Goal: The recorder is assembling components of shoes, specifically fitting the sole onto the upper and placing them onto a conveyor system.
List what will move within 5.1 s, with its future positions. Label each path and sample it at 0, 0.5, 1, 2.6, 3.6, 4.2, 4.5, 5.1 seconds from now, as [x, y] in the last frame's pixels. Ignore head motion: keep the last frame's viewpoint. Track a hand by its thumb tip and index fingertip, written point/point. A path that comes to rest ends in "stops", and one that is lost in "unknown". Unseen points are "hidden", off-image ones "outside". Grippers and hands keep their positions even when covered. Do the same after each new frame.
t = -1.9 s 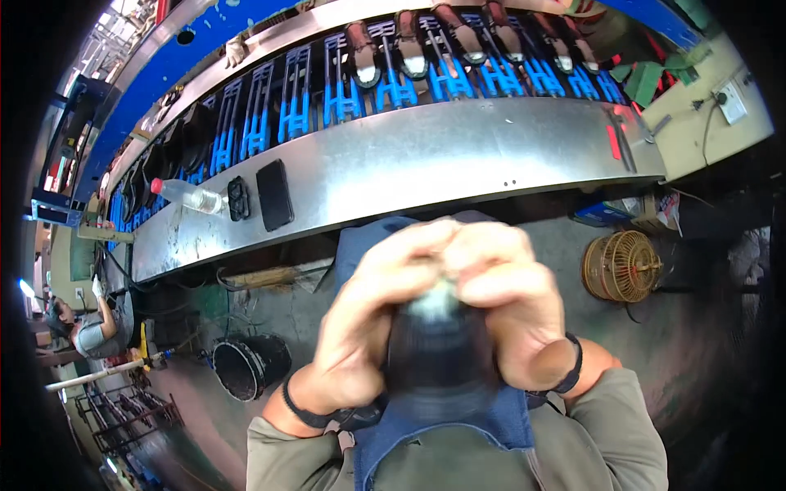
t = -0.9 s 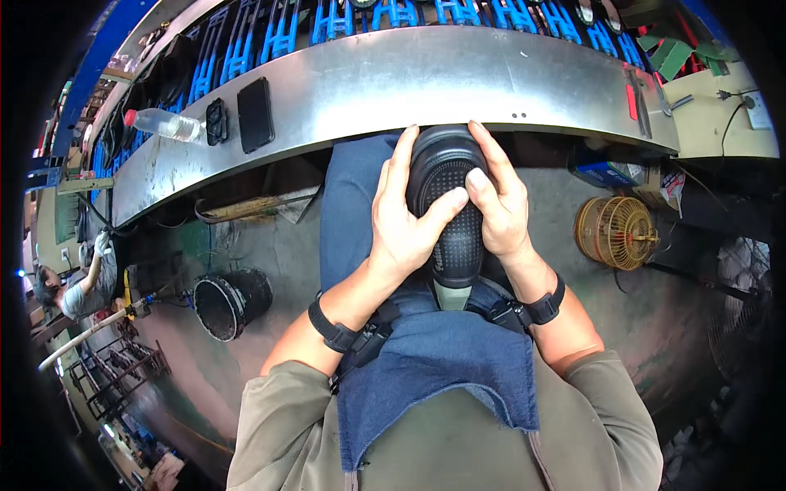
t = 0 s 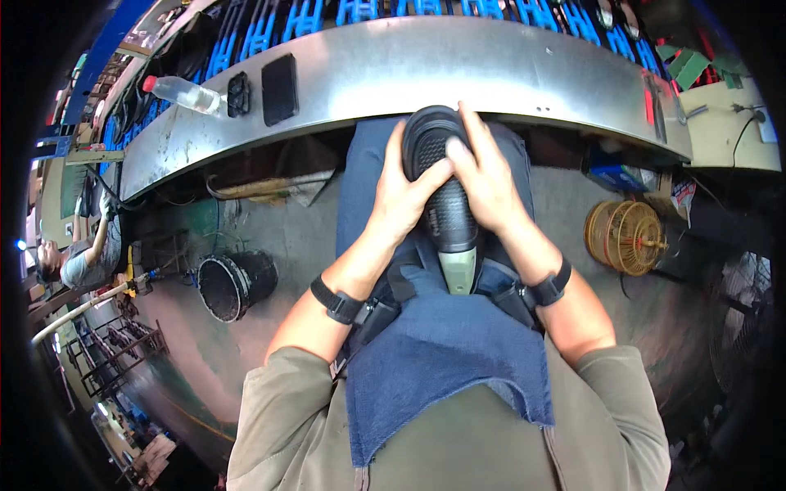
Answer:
black shoe with sole on green last: [442, 190] [527, 181] [300, 20] hidden hidden hidden hidden hidden
black shoe upper on green last: outside outside outside [552, 91] [531, 248] [500, 324] [533, 331] [539, 327]
black rubber sole: hidden hidden hidden outside [347, 225] [437, 251] [461, 252] [457, 257]
left hand: [447, 162]/[408, 126] [488, 220]/[478, 151] outside/[275, 0] [640, 126]/[647, 103] [256, 158]/[334, 126] [383, 234]/[477, 194] [419, 254]/[498, 202] [446, 282]/[511, 222]
right hand: [448, 149]/[462, 105] [602, 138]/[569, 135] [363, 0]/outside [536, 102]/[550, 79] [568, 248]/[512, 235] [534, 289]/[457, 250] [550, 287]/[461, 246] [549, 286]/[464, 252]

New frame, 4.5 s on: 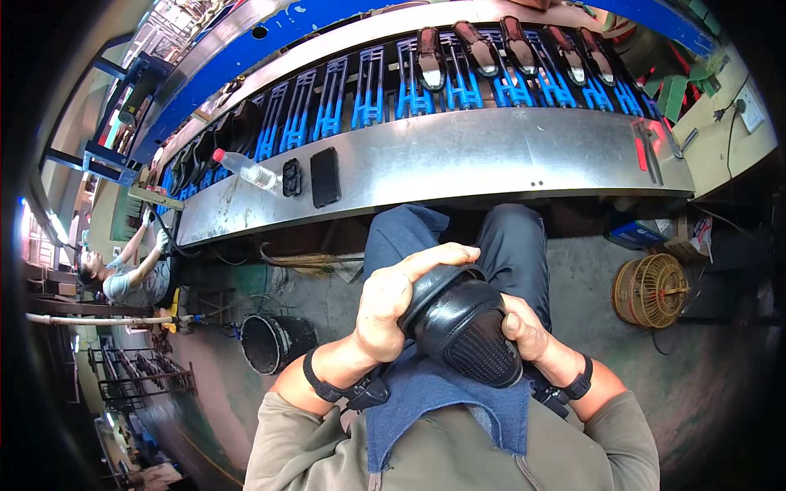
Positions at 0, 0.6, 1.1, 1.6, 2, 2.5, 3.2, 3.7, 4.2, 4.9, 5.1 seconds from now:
black shoe upper on green last: [473, 334] [474, 335] [475, 340] [523, 306] [521, 308] [504, 282] [402, 315] [421, 308] [436, 279] [477, 253] [471, 254]
black rubber sole: [430, 287] [440, 299] [445, 305] [498, 264] [505, 257] [480, 232] [430, 261] [453, 262] [466, 264] [469, 266] [476, 315]
left hand: [397, 282]/[462, 258] [413, 299]/[472, 271] [464, 350]/[454, 269] [514, 341]/[487, 240] [504, 309]/[515, 217] [500, 315]/[461, 208] [362, 281]/[409, 246] [400, 264]/[427, 225] [417, 221]/[438, 219] [456, 206]/[464, 214] [466, 358]/[468, 351]
right hand: [515, 321]/[459, 301] [516, 321]/[461, 305] [506, 326]/[470, 317] [554, 286]/[489, 274] [554, 275]/[493, 259] [540, 262]/[483, 248] [425, 280]/[400, 225] [433, 285]/[441, 211] [481, 339]/[473, 288] [474, 202]/[471, 209] [503, 349]/[504, 339]

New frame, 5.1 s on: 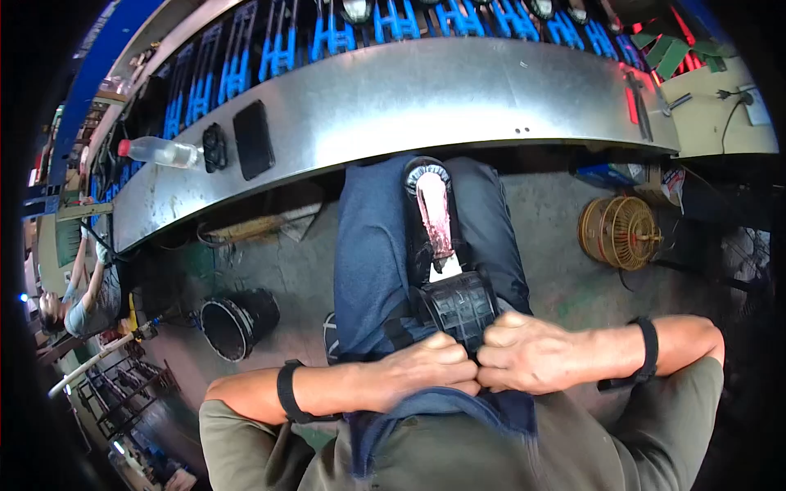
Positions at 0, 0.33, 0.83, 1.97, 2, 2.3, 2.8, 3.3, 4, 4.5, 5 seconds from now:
black shoe upper on green last: [434, 221] [434, 221] [442, 205] [440, 289] [442, 285] [449, 242] [404, 221] [395, 73] [255, 22] stops
black rubber sole: [461, 313] [466, 272] [446, 205] [447, 232] [449, 225] [449, 178] [440, 194] [434, 107] hidden hidden hidden
black shoe upper on green last: [356, 9] [356, 9] [356, 9] [356, 9] [356, 9] [356, 9] [356, 9] [356, 9] [496, 109] [507, 88] [524, 288]
black rubber sole: hidden hidden hidden hidden hidden hidden hidden hidden hidden outside [381, 254]
left hand: [455, 366]/[457, 358] [458, 315]/[456, 279] [432, 199]/[419, 178] [454, 300]/[404, 208] [455, 283]/[408, 193] [459, 217]/[429, 157] [367, 184]/[399, 178] [403, 131]/[380, 94] outside [551, 9]/outside [344, 211]/[317, 189]
right hand: [496, 352]/[497, 341] [486, 295]/[489, 260] [447, 197]/[454, 155] [454, 290]/[455, 178] [455, 271]/[456, 170] [455, 207]/[446, 156] [496, 252]/[489, 208] [484, 24]/[451, 38] [516, 134]/[520, 94] [530, 130]/[546, 97] [551, 251]/[510, 240]

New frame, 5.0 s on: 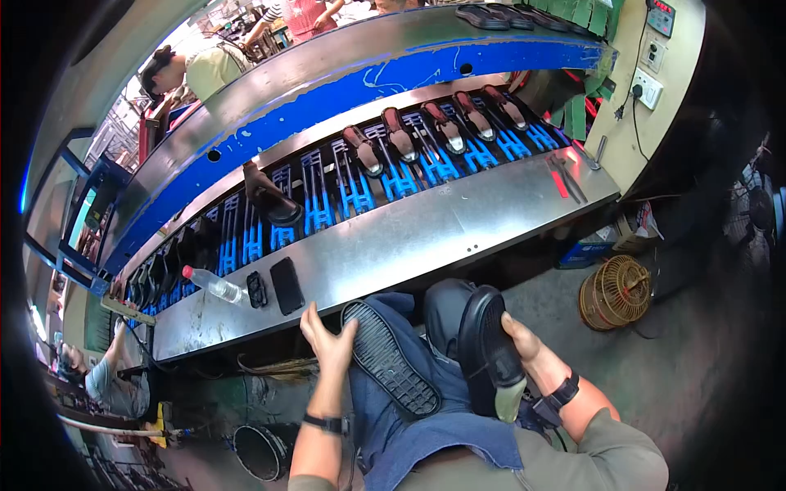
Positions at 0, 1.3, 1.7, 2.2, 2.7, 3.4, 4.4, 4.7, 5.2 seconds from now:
black shoe upper on green last: [494, 350] [415, 375] [416, 373] [426, 366] [473, 333] [459, 339] [364, 339] [344, 382] [357, 378]
black rubber sole: [391, 360] [385, 368] [390, 371] [394, 365] [429, 324] [430, 333] [375, 295] [361, 343] [369, 337]
left hand: [358, 328]/[338, 315] [361, 359]/[404, 342] [369, 365]/[408, 344] [424, 399]/[392, 339] [452, 367]/[415, 303] [438, 357]/[423, 298] [360, 333]/[352, 305] [335, 379]/[353, 336] [359, 353]/[326, 312]
right hand: [500, 314]/[473, 319] [454, 374]/[432, 382] [455, 375]/[439, 387] [459, 363]/[430, 380] [487, 317]/[439, 333] [486, 323]/[440, 333] [393, 367]/[397, 332] [380, 371]/[362, 325] [382, 346]/[350, 319]

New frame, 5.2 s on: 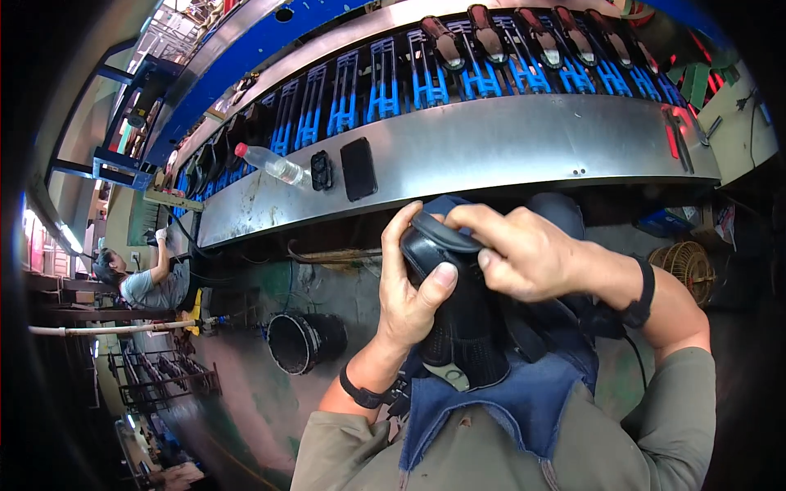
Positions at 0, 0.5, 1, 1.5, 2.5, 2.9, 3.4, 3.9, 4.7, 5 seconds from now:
black shoe upper on green last: [454, 313] [467, 300] [498, 242] [502, 226] [506, 149] [507, 173] [489, 209] [498, 242] [562, 223] [516, 135]
black rubber sole: [473, 252] [484, 267] [486, 300] [500, 263] [512, 219] [511, 260] [466, 92] [498, 206] [536, 180] [549, 172]
left hand: [452, 269]/[414, 206] [428, 241]/[449, 216] [435, 240]/[442, 225] [486, 217]/[493, 217] [502, 209]/[496, 197] [496, 255]/[496, 216] [426, 186]/[405, 145] [507, 255]/[471, 193] [513, 269]/[495, 235] [520, 202]/[496, 155]
right hand: [482, 265]/[451, 222] [513, 333]/[498, 289] [482, 258]/[480, 192] [507, 213]/[506, 216] [511, 211]/[522, 193] [516, 238]/[497, 220] [539, 159]/[533, 122] [501, 242]/[499, 182] [652, 207]/[617, 205] [567, 89]/[535, 119]

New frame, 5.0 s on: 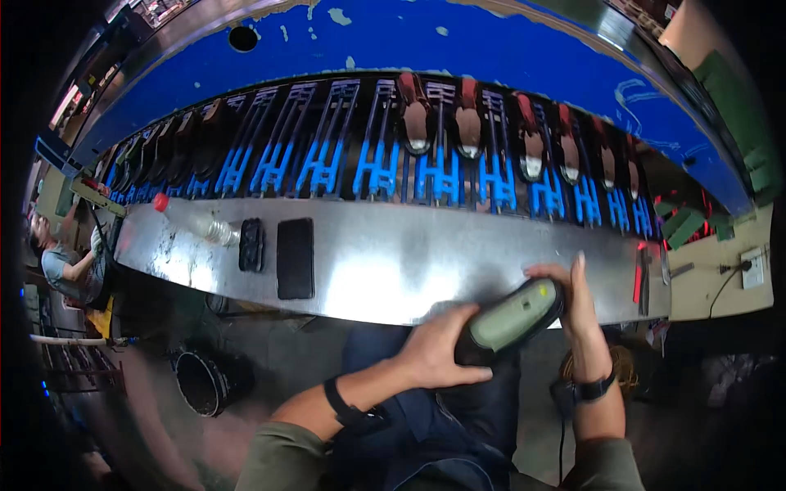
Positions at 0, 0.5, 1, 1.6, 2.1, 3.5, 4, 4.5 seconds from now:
black shoe upper on green last: [510, 322] [344, 153] [327, 126] [327, 126] [327, 126] hidden hidden hidden
black shoe upper on green last: [414, 113] [436, 154] [547, 298] [538, 261] [589, 394] outside outside outside
black rubber sole: [716, 106] [716, 106] [716, 106] [759, 203] [393, 403] outside outside outside
left hand: [482, 370]/[469, 304] [348, 162]/[323, 139] [645, 249]/[674, 218] [732, 234]/[734, 212] [427, 451]/[421, 442] outside/[505, 474] outside/[510, 482] outside/[513, 488]
right hand: [577, 252]/[525, 268] [448, 144]/[452, 140] [559, 338]/[582, 318] [554, 306]/[572, 288] [595, 378]/[619, 352] outside/[464, 466] stops

